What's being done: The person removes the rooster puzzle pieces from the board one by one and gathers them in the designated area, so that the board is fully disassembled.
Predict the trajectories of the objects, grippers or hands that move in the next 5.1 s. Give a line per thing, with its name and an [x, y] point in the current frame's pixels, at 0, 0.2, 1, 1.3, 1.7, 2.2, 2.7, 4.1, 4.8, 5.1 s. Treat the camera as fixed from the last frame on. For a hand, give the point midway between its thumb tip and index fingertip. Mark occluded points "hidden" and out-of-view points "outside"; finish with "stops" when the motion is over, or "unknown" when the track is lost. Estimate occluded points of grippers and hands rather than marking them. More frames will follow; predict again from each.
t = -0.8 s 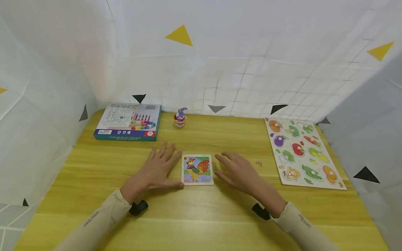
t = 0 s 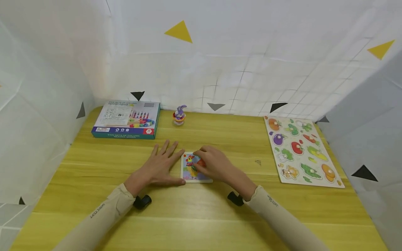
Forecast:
rooster head puzzle piece: [188, 159] [188, 159] [185, 155] [186, 155] [185, 154] [185, 155] [184, 155] [215, 151] stops
right hand: [198, 161] [193, 159] [188, 158] [188, 158] [186, 157] [186, 157] [185, 156] [216, 153] stops

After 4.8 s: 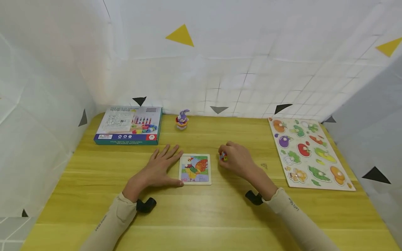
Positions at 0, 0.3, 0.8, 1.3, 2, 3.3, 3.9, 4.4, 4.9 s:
right hand: [224, 158] [222, 159] [222, 158] [223, 157] [222, 156] [200, 158] [195, 161] stops

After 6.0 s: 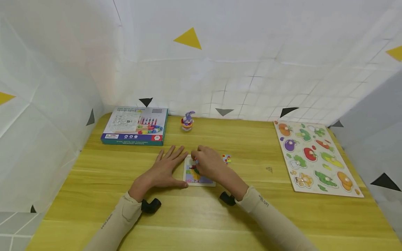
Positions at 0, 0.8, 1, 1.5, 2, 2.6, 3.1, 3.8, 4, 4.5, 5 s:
blue sky puzzle piece: [196, 162] [199, 161] [202, 161] [210, 161] [222, 159] [233, 158] [238, 158] stops
right hand: [200, 162] [200, 161] [202, 162] [213, 162] [223, 160] [234, 159] [239, 159] stops

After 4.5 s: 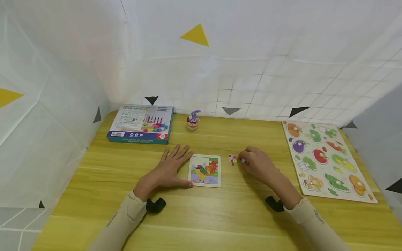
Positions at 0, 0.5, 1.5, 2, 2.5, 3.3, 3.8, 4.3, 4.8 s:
right hand: [245, 161] [246, 161] [224, 161] [216, 164] stops

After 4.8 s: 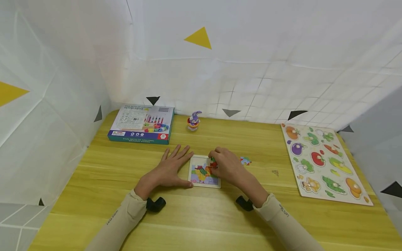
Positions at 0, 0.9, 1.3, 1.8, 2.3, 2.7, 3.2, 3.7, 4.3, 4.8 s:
green and red tail puzzle piece: [213, 163] [214, 163] [216, 164] [225, 165] [235, 164] [242, 163] [250, 163] [254, 162] stops
right hand: [214, 164] [214, 163] [216, 164] [226, 164] [236, 164] [244, 164] [251, 163] [256, 164] stops

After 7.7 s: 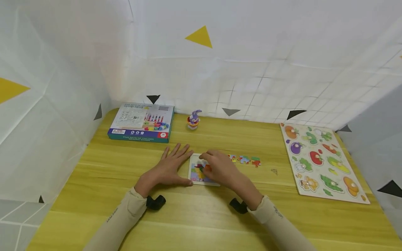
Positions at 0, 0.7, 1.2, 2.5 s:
right hand: [206, 164] [198, 168] stops

